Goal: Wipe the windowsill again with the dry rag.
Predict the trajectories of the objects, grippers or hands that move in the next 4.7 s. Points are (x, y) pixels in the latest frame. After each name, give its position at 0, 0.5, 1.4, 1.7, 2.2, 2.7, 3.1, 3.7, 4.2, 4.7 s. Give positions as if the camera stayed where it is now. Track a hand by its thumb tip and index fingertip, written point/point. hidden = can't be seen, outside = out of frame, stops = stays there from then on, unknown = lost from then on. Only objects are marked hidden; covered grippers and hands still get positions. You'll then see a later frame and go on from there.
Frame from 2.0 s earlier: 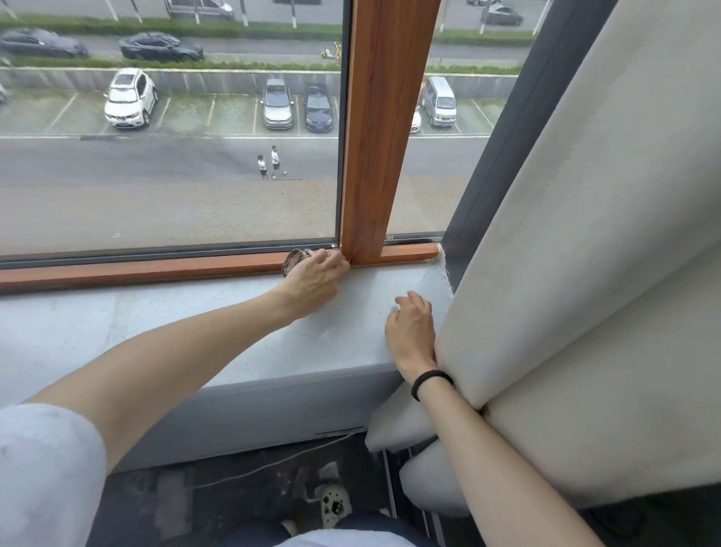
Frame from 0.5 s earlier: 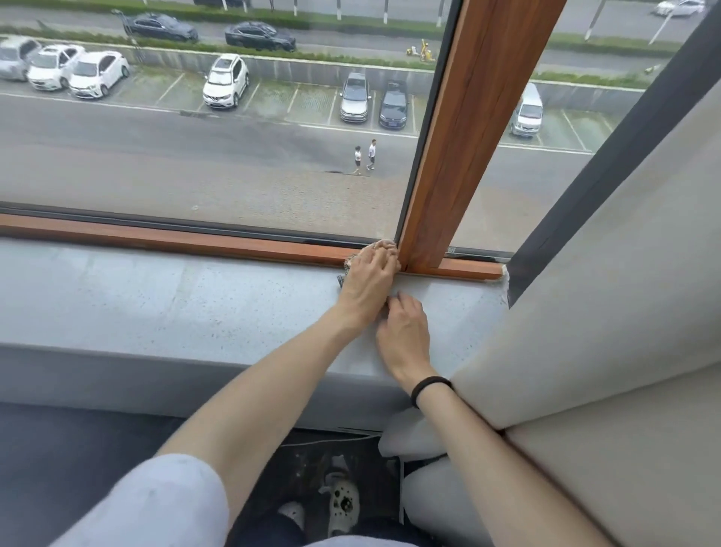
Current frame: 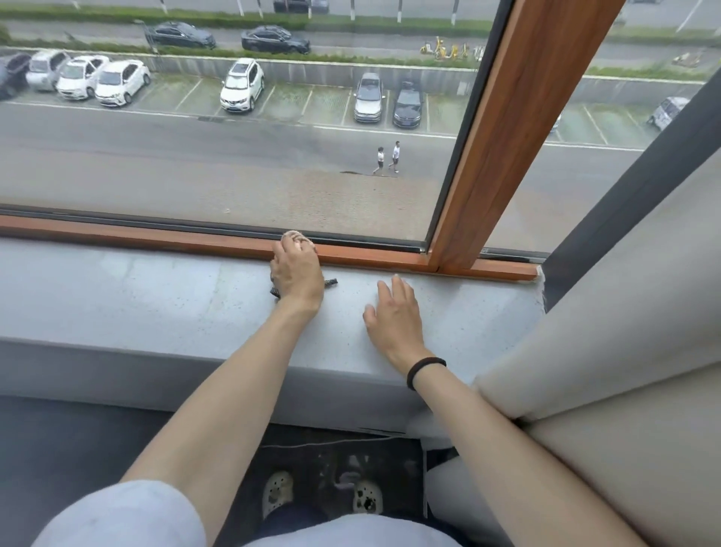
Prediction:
beige rag with dark patterned trim: (297, 245) (286, 242) (231, 251) (281, 242) (253, 266) (214, 265) (227, 297) (259, 312) (239, 274) (308, 300)
left hand: (301, 257)/(305, 245) (280, 258)/(295, 252) (237, 264)/(244, 264) (273, 261)/(286, 259) (247, 295)/(259, 282) (209, 278)/(229, 266) (211, 318)/(240, 300) (246, 334)/(275, 316) (230, 295)/(257, 270) (296, 317)/(330, 303)
right hand: (374, 302)/(383, 279) (358, 303)/(365, 292) (336, 299)/(346, 287) (291, 291)/(304, 289) (314, 299)/(326, 280) (346, 299)/(347, 281) (334, 319)/(326, 312) (330, 326)/(327, 323) (329, 319)/(325, 322) (381, 332)/(372, 334)

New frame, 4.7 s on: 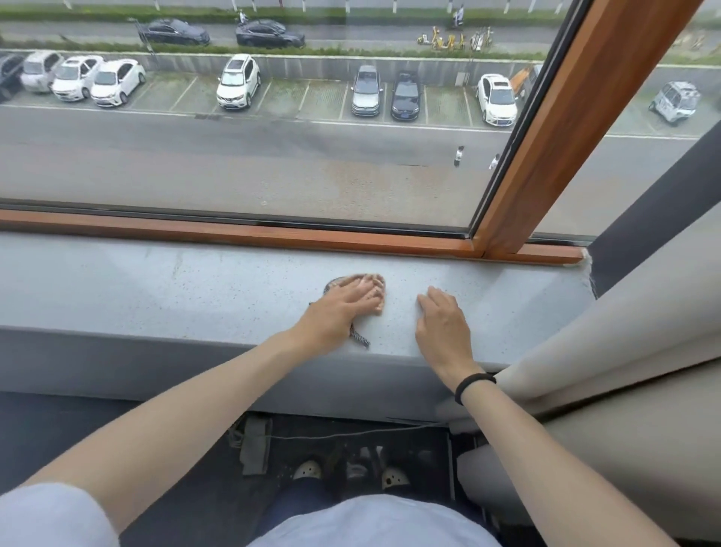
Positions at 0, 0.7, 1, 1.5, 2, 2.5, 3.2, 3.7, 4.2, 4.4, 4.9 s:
beige rag with dark patterned trim: (358, 289) (388, 305) (366, 272) (435, 332) (367, 319) (248, 309) (236, 309) (195, 288) (201, 252) (256, 278) (284, 229)
left hand: (347, 306)/(380, 291) (387, 329)/(411, 321) (381, 290)/(391, 280) (442, 363)/(459, 337) (362, 353)/(378, 324) (264, 330)/(267, 306) (245, 330)/(260, 307) (196, 311)/(215, 282) (201, 272)/(220, 245) (246, 296)/(274, 279) (273, 253)/(286, 243)
right hand: (433, 317)/(424, 320) (436, 314)/(424, 310) (461, 326)/(452, 298) (485, 340)/(486, 314) (468, 340)/(464, 304) (377, 314)/(373, 288) (280, 303)/(294, 270) (279, 306)/(293, 273) (279, 306)/(293, 274) (278, 305)/(291, 273) (306, 272)/(321, 247)

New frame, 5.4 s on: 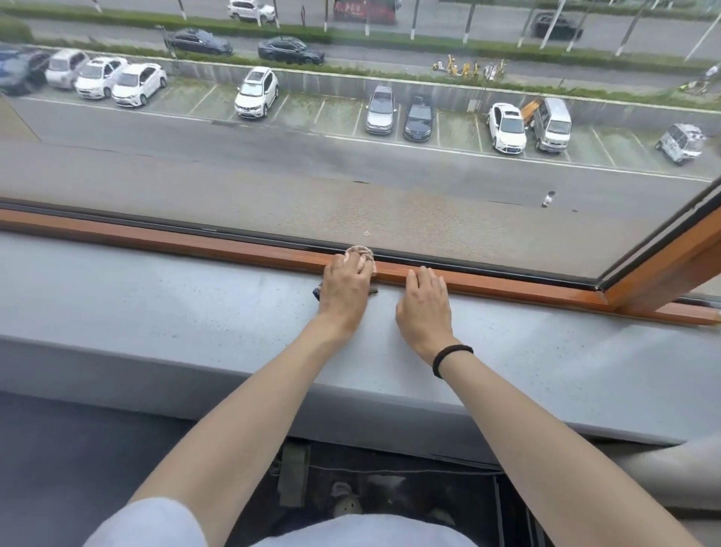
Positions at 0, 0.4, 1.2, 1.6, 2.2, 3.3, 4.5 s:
beige rag with dark patterned trim: (357, 259) (243, 244) (316, 265) (413, 303) (288, 317) (261, 289) (308, 288)
left hand: (353, 277)/(364, 267) (231, 258)/(248, 243) (338, 278)/(310, 263) (403, 328)/(418, 306) (277, 346)/(303, 316) (242, 319)/(259, 301) (291, 305)/(320, 289)
right hand: (410, 297)/(411, 278) (407, 295)/(408, 290) (414, 298)/(404, 271) (441, 311)/(430, 281) (383, 342)/(377, 340) (317, 331)/(346, 333) (366, 331)/(366, 322)

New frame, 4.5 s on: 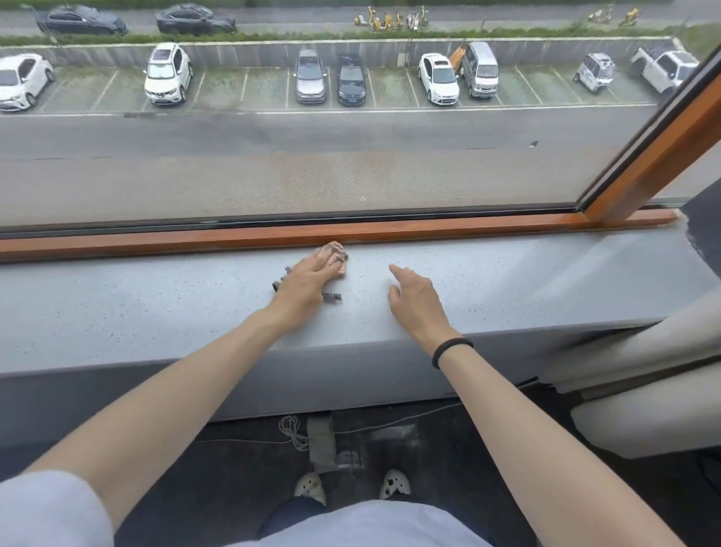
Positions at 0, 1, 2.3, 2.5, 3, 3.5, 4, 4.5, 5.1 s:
beige rag with dark patterned trim: (329, 259) (407, 256) (214, 307) (274, 319) (245, 318) (186, 298) (148, 266) (180, 262) (266, 264)
left hand: (316, 278)/(340, 258) (395, 292)/(414, 263) (205, 332)/(218, 306) (252, 353)/(276, 321) (227, 343)/(252, 308) (168, 334)/(194, 289) (142, 276)/(157, 263) (181, 272)/(195, 257) (258, 280)/(276, 269)
right hand: (398, 286)/(393, 279) (436, 313)/(447, 288) (342, 312)/(332, 294) (321, 313)/(312, 297) (286, 303)/(275, 279) (263, 310)/(277, 294) (263, 314)/(271, 283) (258, 313)/(270, 282) (266, 307)/(268, 288)

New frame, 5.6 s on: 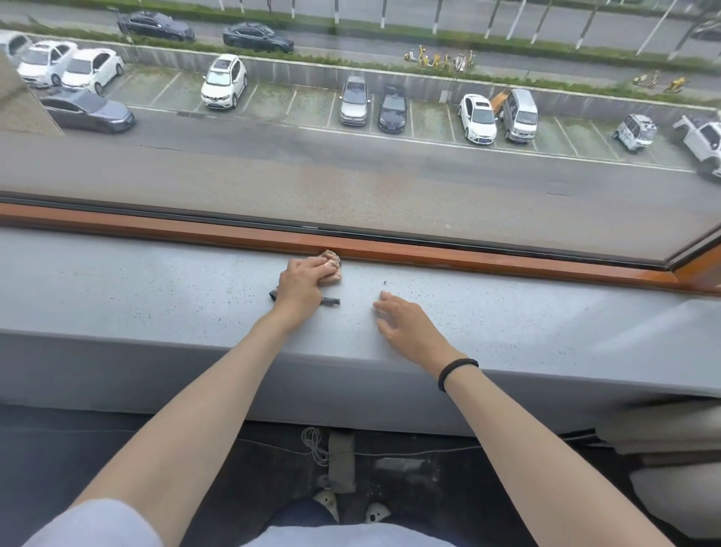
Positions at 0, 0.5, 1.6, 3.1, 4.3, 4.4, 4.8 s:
beige rag with dark patterned trim: (324, 270) (407, 290) (493, 382) (304, 242) (162, 224) (128, 220) (273, 234)
left hand: (310, 278)/(335, 264) (389, 290)/(410, 267) (500, 364)/(502, 350) (307, 261)/(310, 249) (150, 236)/(171, 220) (121, 233)/(135, 219) (270, 247)/(285, 243)
right hand: (383, 318)/(381, 312) (457, 342)/(447, 327) (535, 342)/(522, 348) (312, 283)/(316, 278) (280, 279)/(289, 287) (279, 270)/(289, 280) (295, 274)/(295, 270)

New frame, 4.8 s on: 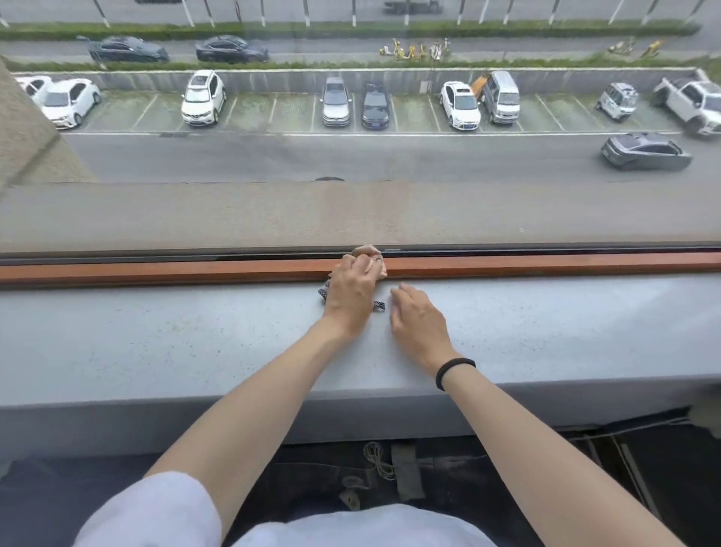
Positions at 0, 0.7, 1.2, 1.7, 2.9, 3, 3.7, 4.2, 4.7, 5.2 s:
beige rag with dark patterned trim: (366, 263) (383, 266) (272, 271) (251, 291) (326, 330) (303, 300) (321, 312) (355, 307) (388, 322) (377, 355)
left hand: (368, 277)/(377, 270) (377, 281)/(402, 273) (260, 323)/(284, 291) (253, 301)/(264, 287) (341, 355)/(345, 317) (313, 316)/(318, 286) (331, 324)/(339, 298) (377, 322)/(381, 306) (378, 345)/(398, 340) (350, 384)/(392, 360)
right hand: (398, 302)/(393, 297) (426, 311)/(420, 312) (368, 309)/(362, 311) (359, 310)/(353, 315) (392, 327)/(387, 299) (398, 330)/(396, 298) (413, 341)/(410, 334) (417, 352)/(409, 332) (443, 347)/(432, 331) (454, 369)/(453, 330)

